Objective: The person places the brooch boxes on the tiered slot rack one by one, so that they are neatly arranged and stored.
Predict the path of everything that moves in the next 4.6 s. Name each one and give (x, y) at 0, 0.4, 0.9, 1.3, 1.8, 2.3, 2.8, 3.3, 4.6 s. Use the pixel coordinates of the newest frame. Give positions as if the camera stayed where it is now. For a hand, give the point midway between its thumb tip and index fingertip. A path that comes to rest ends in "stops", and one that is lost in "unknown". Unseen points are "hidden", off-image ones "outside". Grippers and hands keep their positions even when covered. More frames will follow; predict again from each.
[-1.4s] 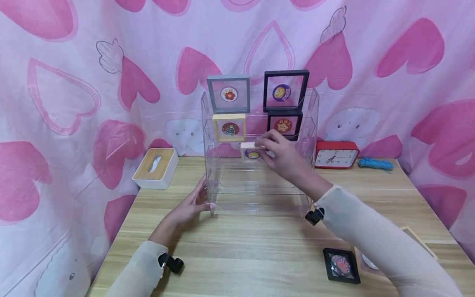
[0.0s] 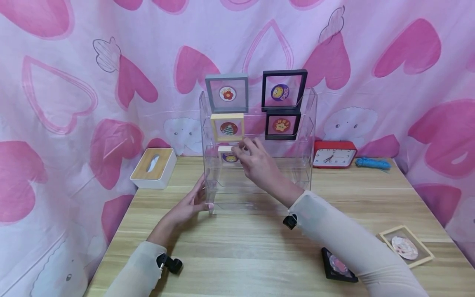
right hand: (236, 154) (235, 154) (234, 156) (244, 154) (280, 156) (324, 161) (350, 181) (352, 204) (340, 254)

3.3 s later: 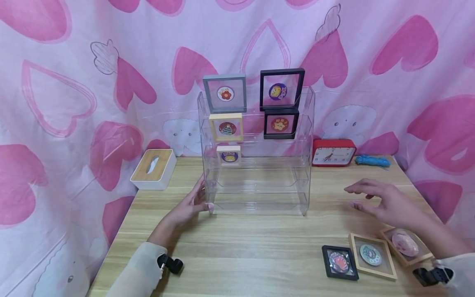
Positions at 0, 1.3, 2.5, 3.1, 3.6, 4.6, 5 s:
small black brooch box with red badge: (339, 262) (339, 263) (330, 217) (308, 176) (288, 150) (277, 156) (277, 156)
right hand: (351, 201) (340, 253) (339, 211) (320, 174) (299, 145) (285, 152) (298, 154)

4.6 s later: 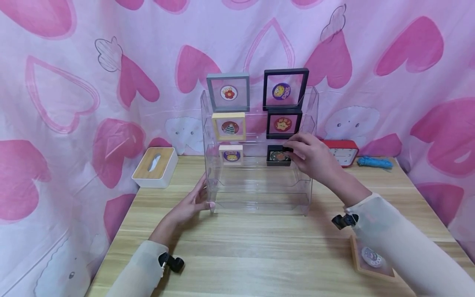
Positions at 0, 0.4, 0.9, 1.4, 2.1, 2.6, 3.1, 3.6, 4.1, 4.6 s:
tan brooch box with pale pink badge: (407, 247) (407, 247) (407, 247) (407, 247) (407, 247) (408, 247) (408, 244) (402, 231) (368, 209) (323, 193)
right hand: (288, 152) (301, 154) (335, 168) (365, 191) (396, 224) (401, 232) (405, 227) (403, 214) (383, 200) (339, 188)

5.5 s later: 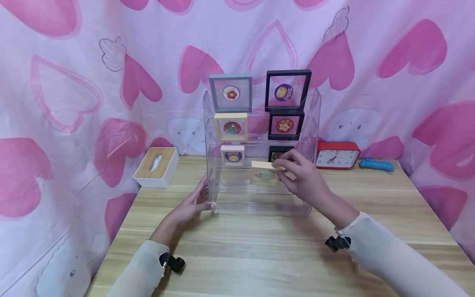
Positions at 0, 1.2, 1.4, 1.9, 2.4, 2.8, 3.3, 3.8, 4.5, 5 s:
tan brooch box with pale pink badge: (265, 174) (234, 179) stops
tan brooch box with teal badge: (374, 260) (374, 260) (374, 260) (374, 260) (374, 260) (374, 260) (374, 260) (374, 260) (372, 252) (360, 230)
right hand: (276, 172) (245, 175) (250, 176) (285, 182) (329, 194) (356, 213) (380, 245) (380, 250) (381, 240) (373, 221)

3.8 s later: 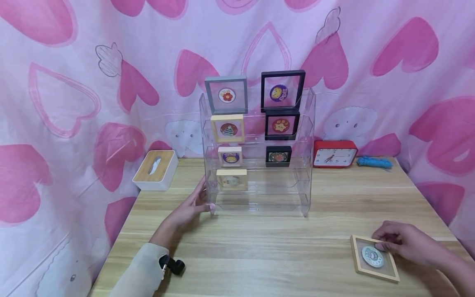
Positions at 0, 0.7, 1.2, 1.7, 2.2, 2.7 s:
tan brooch box with teal badge: (373, 257) (370, 249) (358, 228) (333, 203) (300, 177) (280, 171)
right hand: (379, 247) (380, 237) (370, 218) (348, 195) (314, 174) (292, 168)

